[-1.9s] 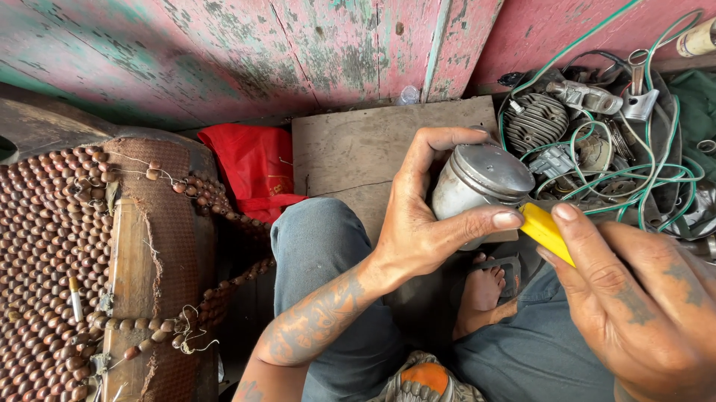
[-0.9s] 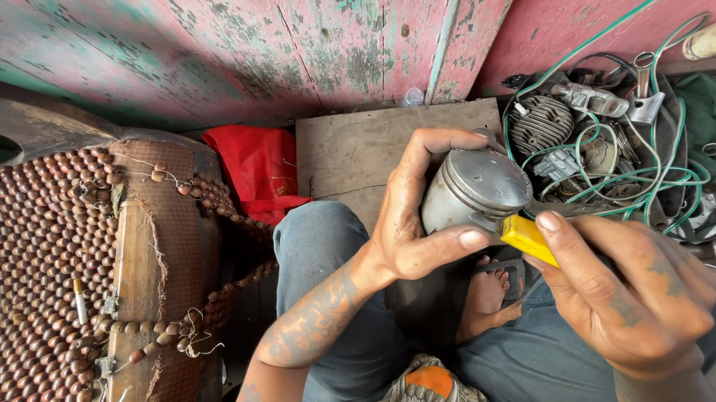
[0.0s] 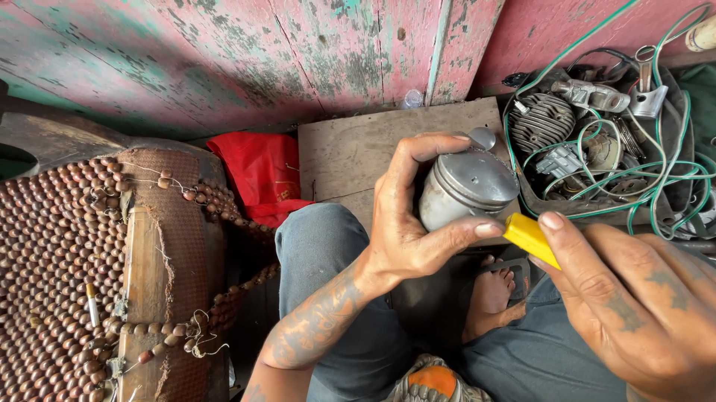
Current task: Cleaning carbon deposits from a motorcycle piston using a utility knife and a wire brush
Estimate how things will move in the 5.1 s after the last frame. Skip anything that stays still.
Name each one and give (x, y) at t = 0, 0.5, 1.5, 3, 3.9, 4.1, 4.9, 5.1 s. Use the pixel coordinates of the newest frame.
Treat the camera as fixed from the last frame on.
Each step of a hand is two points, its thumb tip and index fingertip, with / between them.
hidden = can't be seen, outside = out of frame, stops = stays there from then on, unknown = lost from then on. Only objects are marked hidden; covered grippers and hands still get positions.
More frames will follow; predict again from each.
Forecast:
grey metal piston with pitted crown: (467, 192) (363, 150) (450, 190) (398, 213) (396, 211) stops
yellow utility knife: (533, 239) (648, 211) (531, 171) (408, 214) (423, 221) (427, 222) hidden hidden
left hand: (496, 231)/(461, 147) (335, 144)/(350, 101) (453, 192)/(445, 164) (404, 228)/(391, 199) (404, 223)/(390, 201) stops
right hand: (540, 248)/(549, 217) (632, 220)/(645, 186) (520, 178)/(538, 152) (412, 226)/(405, 203) (419, 234)/(409, 212) (431, 232)/(424, 212) (408, 221)/(399, 199) (410, 221)/(399, 199)

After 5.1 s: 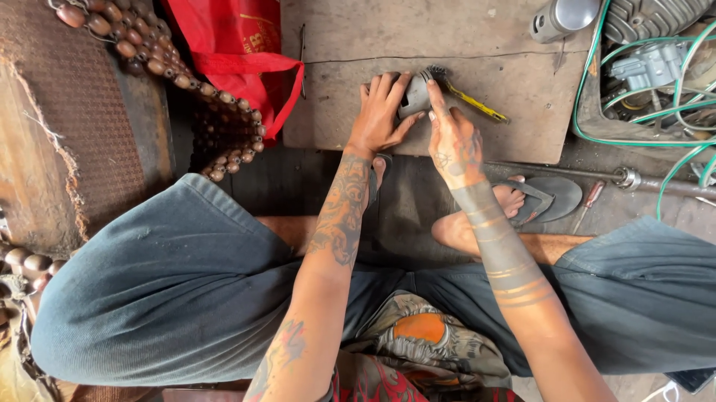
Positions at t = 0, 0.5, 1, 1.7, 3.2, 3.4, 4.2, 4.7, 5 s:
grey metal piston with pitted crown: (416, 94) (417, 94) (415, 87) (414, 88) (411, 82) (416, 90) (411, 79) (434, 97) (424, 106)
left hand: (422, 113)/(411, 76) (424, 112)/(412, 75) (423, 103)/(406, 71) (422, 104)/(413, 70) (417, 99)/(407, 64) (419, 106)/(407, 74) (419, 96)/(407, 62) (436, 113)/(425, 82) (432, 120)/(413, 90)
right hand: (437, 116)/(431, 81) (441, 119)/(438, 87) (440, 132)/(436, 101) (436, 112)/(434, 81) (431, 114)/(428, 81) (465, 149)/(467, 121) (432, 98)/(426, 64) (499, 147)/(507, 117) (448, 159)/(456, 128)

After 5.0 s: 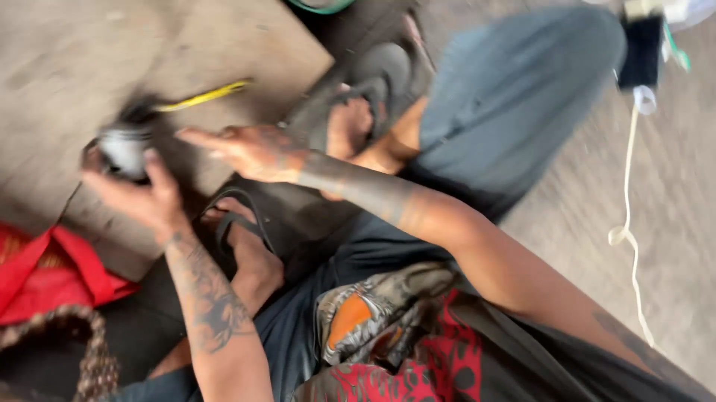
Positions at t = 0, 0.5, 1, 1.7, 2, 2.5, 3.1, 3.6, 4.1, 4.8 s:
grey metal piston with pitted crown: (124, 152) (115, 132) (78, 153) (22, 145) hidden hidden hidden hidden hidden hidden
left hand: (148, 154)/(94, 151) (137, 137)/(72, 120) (101, 137)/(73, 128) outside unknown
right hand: (220, 155)/(181, 132) (303, 106)/(305, 92) (214, 116)/(216, 106) unknown

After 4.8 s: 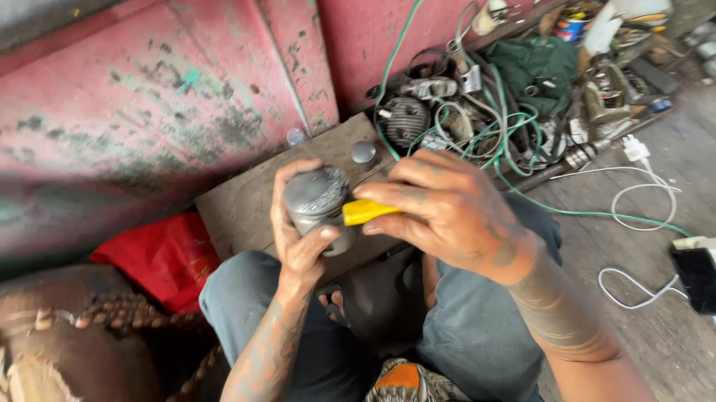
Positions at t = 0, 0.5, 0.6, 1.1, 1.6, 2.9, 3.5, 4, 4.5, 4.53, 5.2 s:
grey metal piston with pitted crown: (320, 208) (296, 205) (306, 201) (314, 204) (317, 209) (304, 206) (320, 205) (264, 211) (308, 211) (309, 211) (316, 209)
yellow utility knife: (369, 211) (443, 131) (414, 159) (369, 197) (360, 206) (380, 199) (370, 213) (443, 150) (376, 213) (375, 214) (370, 221)
left hand: (334, 230)/(317, 168) (283, 222)/(282, 153) (296, 223)/(292, 156) (299, 223)/(307, 156) (295, 221)/(309, 162) (265, 232)/(297, 163) (340, 232)/(309, 169) (281, 233)/(245, 175) (289, 236)/(293, 170) (291, 237)/(294, 170) (341, 238)/(296, 177)
right hand: (365, 229)/(354, 191) (441, 138)/(440, 120) (412, 167)/(404, 146) (370, 207)/(353, 178) (365, 218)/(351, 185) (381, 207)/(372, 180) (366, 222)/(364, 195) (421, 159)/(428, 138) (374, 224)/(371, 198) (373, 225)/(369, 198) (369, 233)/(368, 205)

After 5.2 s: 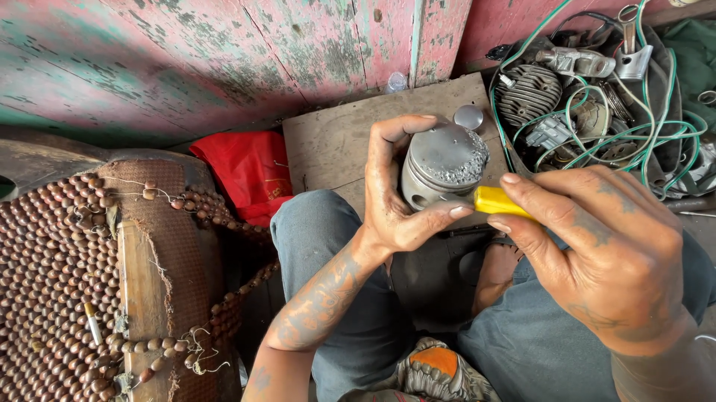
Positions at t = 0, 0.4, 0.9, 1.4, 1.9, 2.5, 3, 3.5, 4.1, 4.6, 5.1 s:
grey metal piston with pitted crown: (443, 170) (400, 159) (431, 169) (433, 170) (406, 163) (426, 168) (415, 167) (426, 156) (439, 168) (366, 153) (411, 163)
yellow utility knife: (502, 202) (582, 171) (496, 202) (493, 209) (521, 201) (488, 208) (501, 205) (502, 209) (498, 207) (591, 170) (480, 194)
left hand: (463, 211)/(430, 126) (407, 207)/(376, 116) (442, 231)/(412, 126) (464, 225)/(411, 133) (458, 216)/(382, 128) (465, 229)/(404, 128) (466, 222)/(390, 130) (432, 194)/(403, 110) (443, 208)/(429, 119) (357, 185)/(351, 96) (406, 197)/(404, 111)
right hand: (495, 216)/(507, 183) (561, 166)/(572, 144) (493, 214)/(498, 183) (490, 221)/(496, 190) (516, 208)/(529, 182) (487, 223)/(494, 190) (499, 215)/(510, 182) (504, 223)/(508, 190) (500, 220)/(502, 190) (587, 179)/(582, 146) (483, 210)/(485, 178)

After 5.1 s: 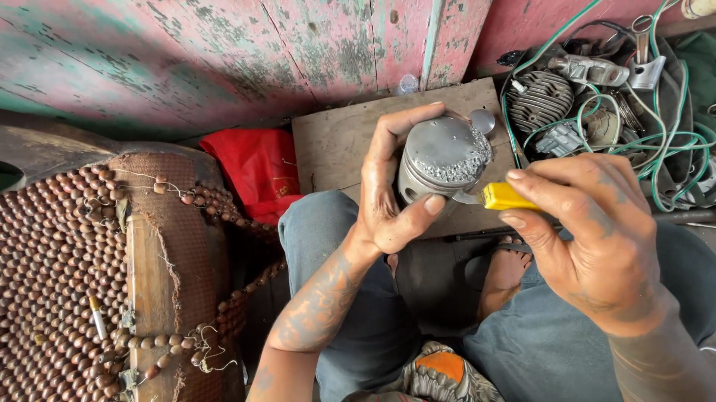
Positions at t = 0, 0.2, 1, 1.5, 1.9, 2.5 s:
grey metal piston with pitted crown: (442, 163) (446, 176) (415, 166) (457, 177) (427, 178) (433, 176)
yellow utility knife: (509, 198) (503, 209) (578, 190) (516, 210) (529, 174) (499, 203)
left hand: (436, 198)/(435, 111) (431, 211)/(446, 121) (375, 175)/(424, 94) (416, 190)/(449, 118) (388, 187)/(424, 117) (395, 178)/(427, 120)
right hand: (511, 214)/(515, 181) (511, 223)/(509, 191) (577, 198)/(589, 170) (517, 227)/(526, 193) (540, 180)/(552, 158) (502, 220)/(510, 188)

